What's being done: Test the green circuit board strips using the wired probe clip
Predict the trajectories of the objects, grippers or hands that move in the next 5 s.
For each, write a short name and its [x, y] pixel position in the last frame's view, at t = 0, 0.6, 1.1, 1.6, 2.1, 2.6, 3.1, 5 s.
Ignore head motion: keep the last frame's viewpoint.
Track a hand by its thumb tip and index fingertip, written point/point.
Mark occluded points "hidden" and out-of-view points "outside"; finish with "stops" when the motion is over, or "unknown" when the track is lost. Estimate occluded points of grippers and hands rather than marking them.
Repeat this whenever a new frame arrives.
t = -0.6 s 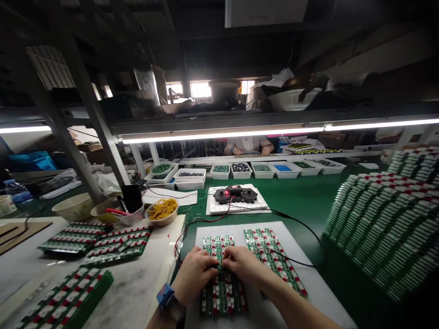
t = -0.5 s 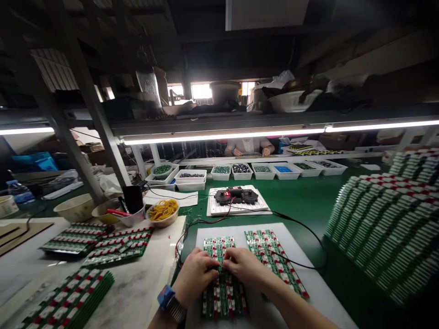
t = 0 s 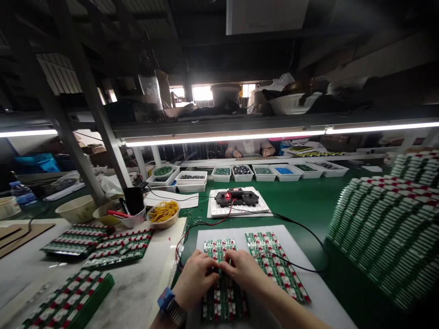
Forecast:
green circuit board panel: [223, 278] [223, 277] [223, 277] [224, 268] stops
left hand: [214, 275]/[221, 272] [214, 275]/[221, 271] [215, 273]/[222, 270] [217, 265]/[224, 260] [218, 265]/[223, 259] [218, 267]/[223, 260] [218, 276]/[223, 270] [218, 276]/[223, 273]
right hand: [222, 262]/[225, 268] [222, 262]/[225, 268] [224, 262]/[226, 269] [225, 257]/[226, 263] [227, 256]/[226, 261] [228, 260]/[227, 264] [230, 271]/[228, 272] unknown

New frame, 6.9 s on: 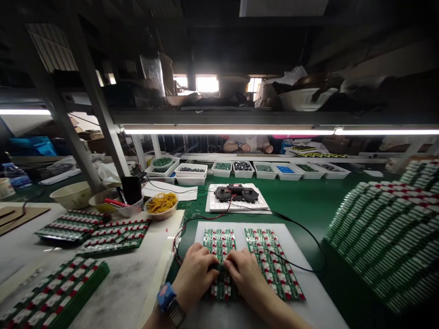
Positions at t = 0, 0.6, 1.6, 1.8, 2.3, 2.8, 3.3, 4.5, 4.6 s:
wired probe clip: [222, 267] [221, 275] [218, 274] [217, 275] [217, 273] [218, 275] [220, 275] stops
left hand: [215, 270]/[219, 267] [215, 283]/[222, 275] [214, 281]/[220, 280] [213, 282]/[218, 281] [211, 282]/[216, 281] [213, 282]/[217, 280] [214, 282]/[220, 278] stops
right hand: [228, 260]/[226, 267] [229, 274]/[226, 278] [224, 272]/[226, 279] [222, 273]/[225, 278] [222, 272]/[225, 277] [225, 272]/[225, 279] stops

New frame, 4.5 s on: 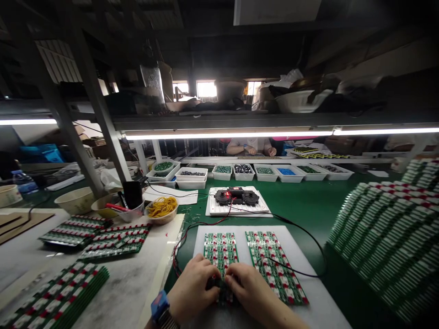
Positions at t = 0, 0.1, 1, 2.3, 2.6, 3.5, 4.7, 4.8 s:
wired probe clip: [222, 282] [222, 282] [224, 294] [222, 291] [222, 293] [221, 292] [209, 296] [209, 296]
left hand: [214, 290]/[220, 285] [215, 290]/[220, 284] [219, 303]/[223, 297] [217, 303]/[217, 300] [214, 306]/[220, 299] [212, 299]/[220, 294] [200, 305]/[211, 297] [200, 305]/[210, 299]
right hand: [229, 277]/[226, 284] [229, 278]/[227, 285] [232, 293]/[226, 298] [227, 294]/[228, 295] [231, 293]/[227, 295] [229, 291]/[224, 295] [217, 292]/[215, 298] [216, 291]/[215, 298]

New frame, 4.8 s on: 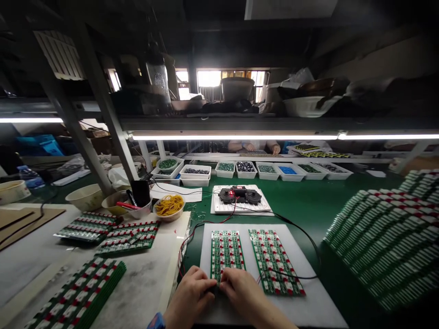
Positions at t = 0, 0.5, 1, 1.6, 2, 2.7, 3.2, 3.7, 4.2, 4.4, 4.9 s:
wired probe clip: [217, 287] [215, 286] [217, 287] [217, 287] [218, 286] [218, 288] [216, 275] stops
left hand: [209, 295]/[218, 289] [207, 296]/[217, 292] [203, 301]/[219, 289] [205, 300]/[220, 292] [205, 301]/[220, 288] [210, 294]/[219, 290] [211, 280]/[218, 270] [210, 283]/[217, 273] stops
right hand: [224, 283]/[222, 289] [221, 284]/[221, 287] [225, 288]/[222, 289] [224, 288]/[222, 289] [223, 285]/[222, 288] [224, 286]/[222, 291] [223, 271]/[221, 277] [224, 274]/[221, 278] [224, 272]/[222, 278] [219, 272]/[221, 277] [224, 273]/[222, 278]

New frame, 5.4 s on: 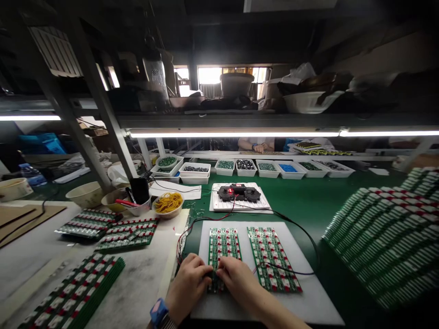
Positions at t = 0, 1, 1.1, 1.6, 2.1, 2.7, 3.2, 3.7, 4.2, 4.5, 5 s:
wired probe clip: [213, 273] [215, 265] [214, 264] [215, 265] [214, 264] [214, 264] [214, 255] stops
left hand: [207, 278]/[215, 272] [208, 268]/[215, 261] [209, 269]/[215, 262] [209, 269]/[215, 263] [209, 268]/[215, 265] [207, 268]/[215, 263] [208, 257]/[214, 251] [208, 258]/[215, 255] stops
right hand: [222, 271]/[220, 276] [222, 263]/[218, 266] [221, 262]/[219, 268] [220, 259]/[219, 265] [221, 260]/[218, 264] [222, 263]/[218, 266] [222, 252]/[217, 255] [219, 251]/[218, 256] [217, 250]/[218, 254] [219, 251]/[218, 255] [221, 252]/[218, 256]

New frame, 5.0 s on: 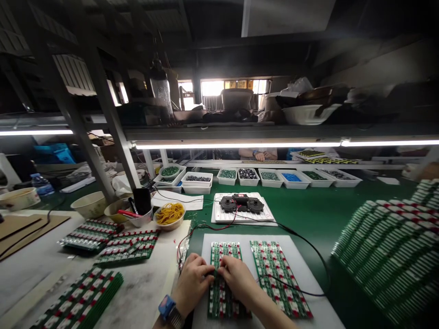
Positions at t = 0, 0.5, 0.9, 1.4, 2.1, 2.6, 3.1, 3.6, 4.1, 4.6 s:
wired probe clip: [215, 271] [216, 273] [216, 272] [216, 261] stops
left hand: [211, 275]/[216, 272] [211, 277]/[217, 273] [210, 277]/[216, 272] [211, 265]/[216, 259] stops
right hand: [222, 269]/[220, 273] [222, 269]/[220, 273] [222, 269]/[220, 274] [222, 260]/[219, 263] [221, 258]/[219, 261] [218, 257]/[220, 262] [219, 258]/[221, 263] stops

